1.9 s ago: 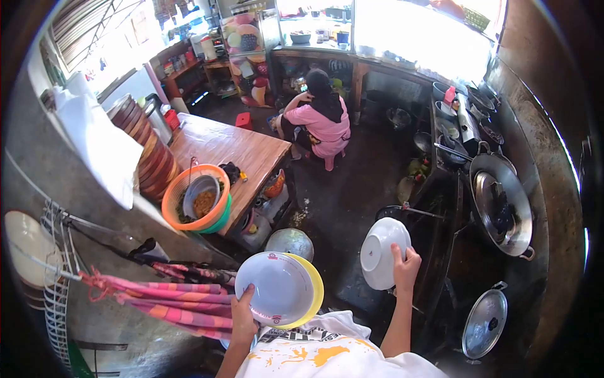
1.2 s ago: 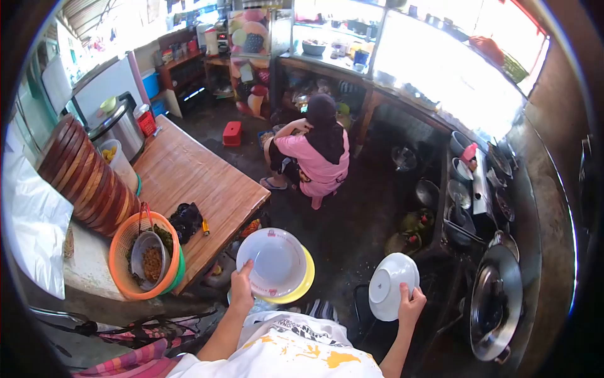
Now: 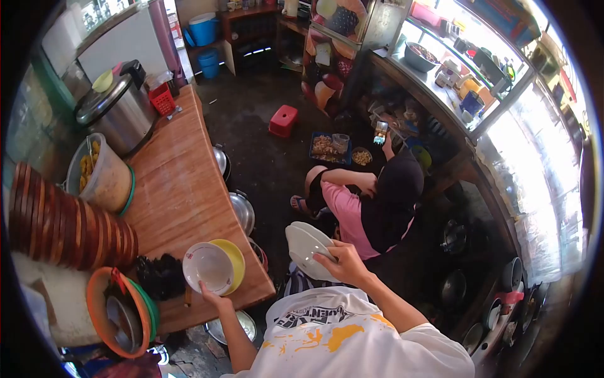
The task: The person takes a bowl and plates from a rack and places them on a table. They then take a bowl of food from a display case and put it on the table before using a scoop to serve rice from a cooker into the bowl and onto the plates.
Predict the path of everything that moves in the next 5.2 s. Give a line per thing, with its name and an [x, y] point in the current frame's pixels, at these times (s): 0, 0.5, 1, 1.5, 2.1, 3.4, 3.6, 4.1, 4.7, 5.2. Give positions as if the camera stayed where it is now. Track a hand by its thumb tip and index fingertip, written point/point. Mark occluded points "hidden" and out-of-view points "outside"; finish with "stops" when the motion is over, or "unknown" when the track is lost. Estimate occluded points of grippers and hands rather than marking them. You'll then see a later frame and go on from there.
empty white bowl with red print: [208, 268] [193, 248] [183, 239] [185, 241] [183, 241] [182, 242] [182, 241] [184, 243] [191, 246] [200, 263]
wide yellow plastic bowl: [235, 265] [214, 237] [198, 226] [201, 227] [197, 223] [196, 226] [193, 226] [190, 226] [193, 226] [190, 238]
white floral plate: [310, 253] [252, 197] [197, 159] [178, 178] [190, 188] [181, 176] stops
white floral plate: [319, 238] [257, 182] [193, 149] [177, 164] [176, 174] [164, 137] [165, 138] [167, 144] stops
left hand: [197, 280]/[202, 276] [187, 259]/[191, 257] [181, 253]/[185, 253] [184, 256]/[187, 261] [187, 254]/[186, 260] [188, 258]/[188, 264] [189, 258]/[188, 264] [192, 259]/[193, 263] [200, 261]/[200, 264] [211, 278]/[211, 280]
right hand: [317, 258]/[319, 256] [259, 196]/[264, 195] [201, 152]/[204, 151] [188, 170]/[188, 168] [194, 179]/[193, 179] [180, 132]/[174, 137] [181, 132]/[175, 138] [175, 153]/[170, 160] [179, 222]/[177, 221] [172, 226]/[168, 230]

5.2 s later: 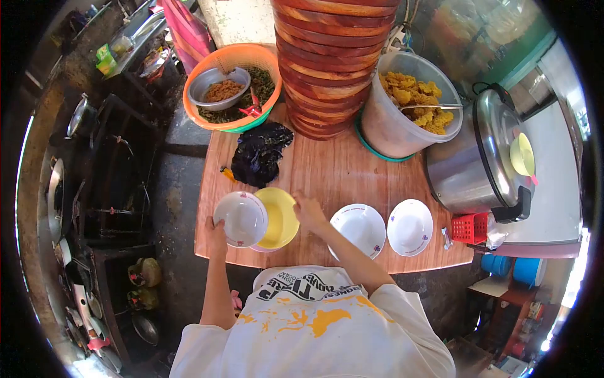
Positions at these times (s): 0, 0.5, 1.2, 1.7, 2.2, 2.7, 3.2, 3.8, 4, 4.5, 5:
empty white bowl with red print: [240, 219] [313, 169] [323, 170] stops
wide yellow plastic bowl: [275, 218] [319, 192] [314, 187] stops
left hand: [223, 220]/[221, 219] [289, 169]/[286, 163] [267, 208]/[263, 201] [261, 249]/[256, 243] [233, 285]/[232, 282] [190, 321]/[191, 319] [158, 322]/[157, 317] outside outside unknown
right hand: [297, 204]/[296, 196] [342, 172]/[342, 167] [348, 184]/[350, 179] [336, 180]/[337, 183] [269, 210]/[271, 211] [189, 238]/[188, 233] [158, 244]/[160, 240] [121, 286]/[122, 285] [124, 321]/[126, 320] [140, 375]/[142, 376] outside

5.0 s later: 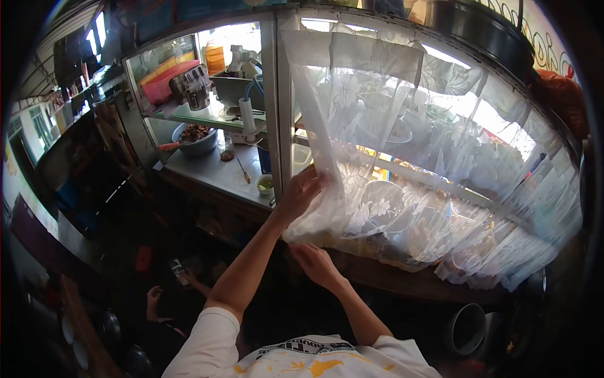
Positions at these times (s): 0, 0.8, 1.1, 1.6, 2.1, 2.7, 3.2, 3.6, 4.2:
white lace curtain: [420, 156] [434, 154] [426, 155] [388, 183] [295, 277] [295, 277] hidden hidden hidden
white bowl of vegetable soup: hidden hidden [330, 135] [219, 261] outside hidden hidden hidden hidden
left hand: [323, 178]/[329, 173] [362, 117]/[364, 117] [320, 133]/[323, 129] [196, 283]/[193, 270] outside unknown
right hand: [299, 256]/[296, 245] [367, 198]/[361, 192] [378, 201]/[367, 192] [303, 176]/[279, 174] [237, 306]/[223, 301] outside [94, 368]/[101, 374] [90, 351]/[95, 357] [73, 335]/[77, 340]

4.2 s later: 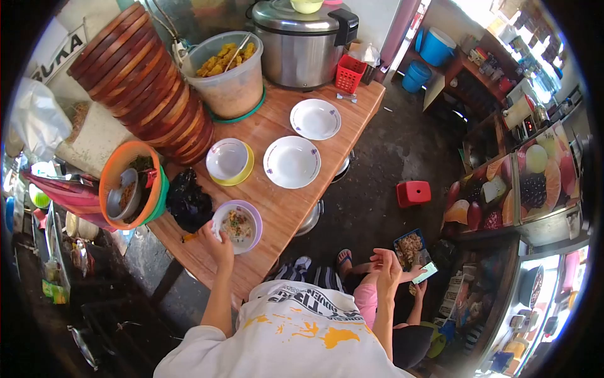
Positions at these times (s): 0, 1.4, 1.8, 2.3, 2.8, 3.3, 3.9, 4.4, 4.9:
white floral plate: [292, 162] [286, 161] [285, 150] stops
small pale yellow bowl: [306, 5] [306, 5] [306, 5] [305, 2] [300, 30] [345, 147] [354, 138] [332, 85] [303, 72]
pink rice scoop: [332, 3] [332, 3] [332, 3] outside outside [349, 21] [348, 31] outside outside
steel rice cooker lid: [300, 15] [300, 15] [300, 15] [300, 15] [300, 15] [300, 15] [304, 15] outside outside
left hand: [221, 232]/[213, 222] [289, 184]/[289, 181] [270, 168]/[266, 171] [300, 0]/[291, 9] [304, 35]/[285, 33] [342, 150]/[330, 149] [332, 140]/[335, 145] [306, 79]/[313, 82] [281, 67]/[286, 73]
right hand: [388, 252]/[376, 252] [341, 119]/[338, 122] [357, 95]/[353, 98] outside [358, 4]/outside [362, 21]/[354, 11] [356, 24]/[345, 11] outside outside

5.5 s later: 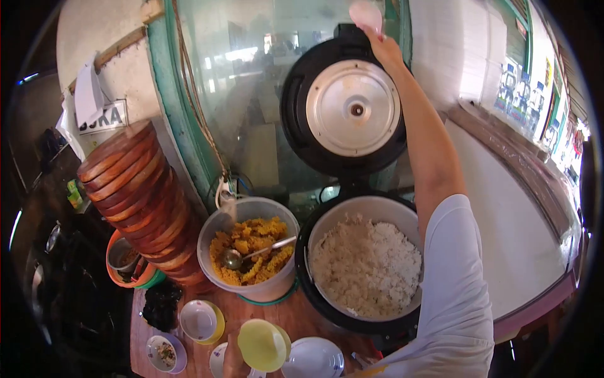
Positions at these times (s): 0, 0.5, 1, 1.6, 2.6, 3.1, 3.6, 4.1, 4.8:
small pale yellow bowl: [263, 345] [260, 329] [264, 332] [265, 324] [373, 248] [334, 245] [315, 248] [369, 245] [374, 238]
pink rice scoop: [367, 18] [359, 226] [349, 253] [356, 271] [391, 234] [376, 272] [390, 269] [386, 242] [386, 233]
left hand: [234, 328]/[251, 324] [230, 321]/[252, 313] [228, 331]/[259, 319] [224, 322]/[260, 311] [355, 243]/[378, 239] [308, 243]/[335, 236] [284, 245]/[312, 237] [352, 238]/[375, 233] [348, 230]/[374, 228]
right hand: [367, 28]/[376, 34] [375, 216]/[371, 214] [363, 248]/[357, 247] [359, 279]/[351, 280] [430, 252]/[422, 237] [394, 270]/[386, 266] [402, 272]/[397, 271] [416, 265]/[406, 245] [411, 251]/[407, 245]

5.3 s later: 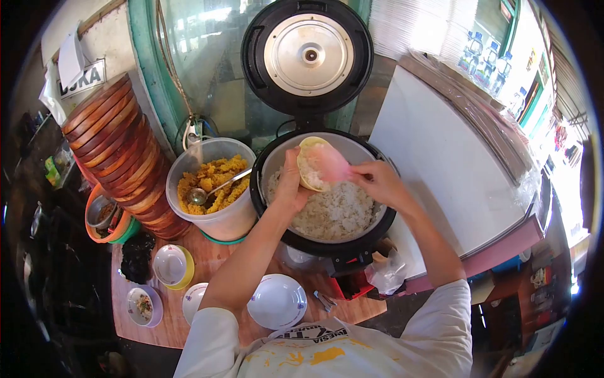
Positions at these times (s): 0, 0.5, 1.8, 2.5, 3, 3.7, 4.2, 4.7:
small pale yellow bowl: [317, 164] [316, 162] [318, 163] [304, 157] [307, 156] [230, 254] [277, 302] [194, 265]
pink rice scoop: [330, 163] [328, 170] [330, 160] [340, 158] [318, 168] [349, 187] [357, 198] [352, 169]
left hand: [293, 146]/[314, 148] [295, 143]/[310, 144] [299, 140]/[312, 142] [283, 139]/[299, 141] [288, 138]/[301, 139] [208, 257]/[225, 240] [286, 308]/[274, 290] [200, 274]/[176, 261]
right hand: [353, 176]/[350, 168] [348, 183]/[344, 173] [352, 168]/[349, 159] [358, 171]/[356, 167] [343, 176]/[339, 164] [371, 192]/[368, 183] [380, 205]/[378, 194] [375, 175]/[372, 167]

